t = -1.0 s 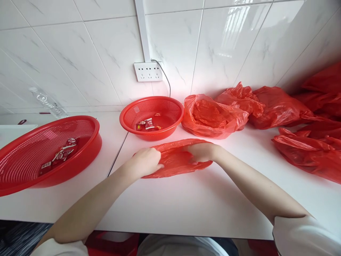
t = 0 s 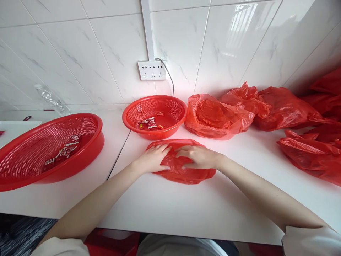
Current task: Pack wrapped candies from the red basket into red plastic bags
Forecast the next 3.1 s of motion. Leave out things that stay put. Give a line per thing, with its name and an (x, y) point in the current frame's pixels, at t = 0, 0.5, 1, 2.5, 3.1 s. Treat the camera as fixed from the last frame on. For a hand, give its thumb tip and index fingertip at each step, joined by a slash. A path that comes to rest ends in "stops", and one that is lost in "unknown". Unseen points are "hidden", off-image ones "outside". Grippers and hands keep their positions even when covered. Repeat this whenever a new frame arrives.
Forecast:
red plastic bag: (180, 164) (174, 162) (173, 156) stops
small round red basket: (155, 117) (155, 117) (150, 112) (151, 97) (142, 92)
dark-wrapped candy: (153, 129) (153, 129) (151, 132) (170, 132) (169, 154)
left hand: (170, 167)/(171, 149) (158, 150)/(162, 149) (146, 138)/(150, 133) (154, 142)/(155, 134) (146, 139)/(147, 133)
right hand: (185, 166)/(176, 157) (188, 161)/(176, 149) (171, 143)/(162, 142) (171, 133)/(169, 131) (170, 159)/(172, 161)

